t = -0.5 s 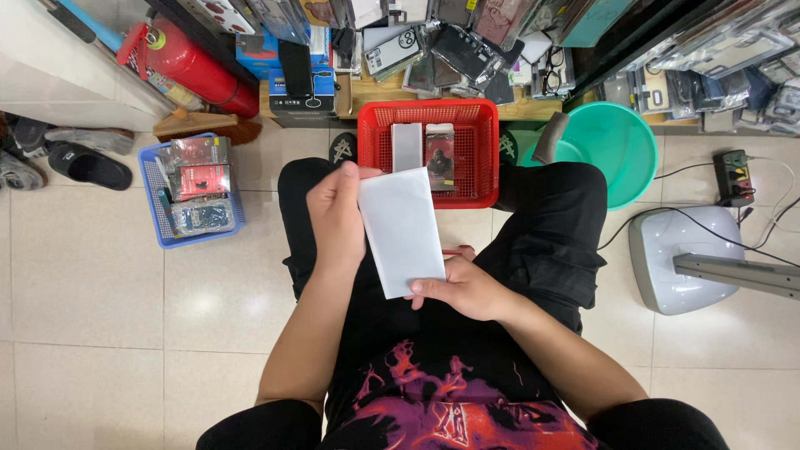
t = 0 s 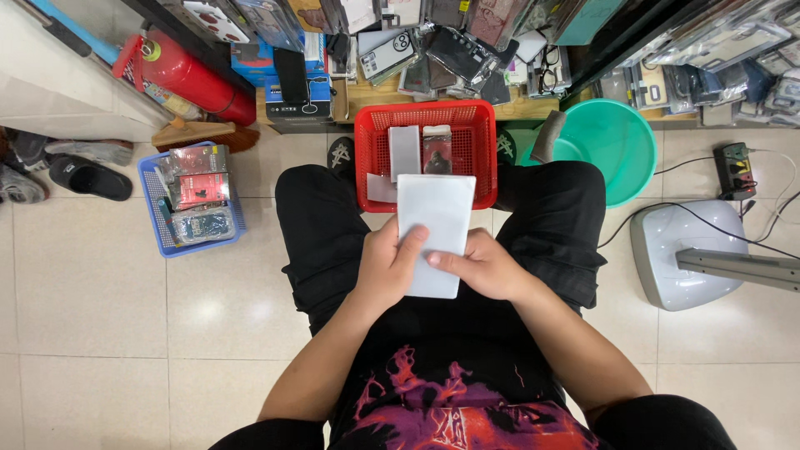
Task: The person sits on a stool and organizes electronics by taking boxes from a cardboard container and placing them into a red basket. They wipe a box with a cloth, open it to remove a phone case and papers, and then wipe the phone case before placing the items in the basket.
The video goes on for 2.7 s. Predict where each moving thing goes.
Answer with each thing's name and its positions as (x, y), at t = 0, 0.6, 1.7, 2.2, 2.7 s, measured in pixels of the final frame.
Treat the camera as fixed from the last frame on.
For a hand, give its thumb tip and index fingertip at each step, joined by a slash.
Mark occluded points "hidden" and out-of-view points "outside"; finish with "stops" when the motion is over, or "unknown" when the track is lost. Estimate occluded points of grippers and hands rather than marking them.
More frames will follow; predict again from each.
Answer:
phone case in white translucent sleeve: (434, 235) (430, 260) (444, 157) (448, 162) (439, 160)
left hand: (424, 224)/(419, 243) (433, 240)/(417, 265) (325, 175)/(330, 171) (337, 177)/(325, 165) (334, 165)/(327, 155)
right hand: (429, 259)/(433, 273) (454, 211)/(452, 238) (461, 169)/(454, 176) (456, 169)/(458, 167) (453, 162)/(456, 164)

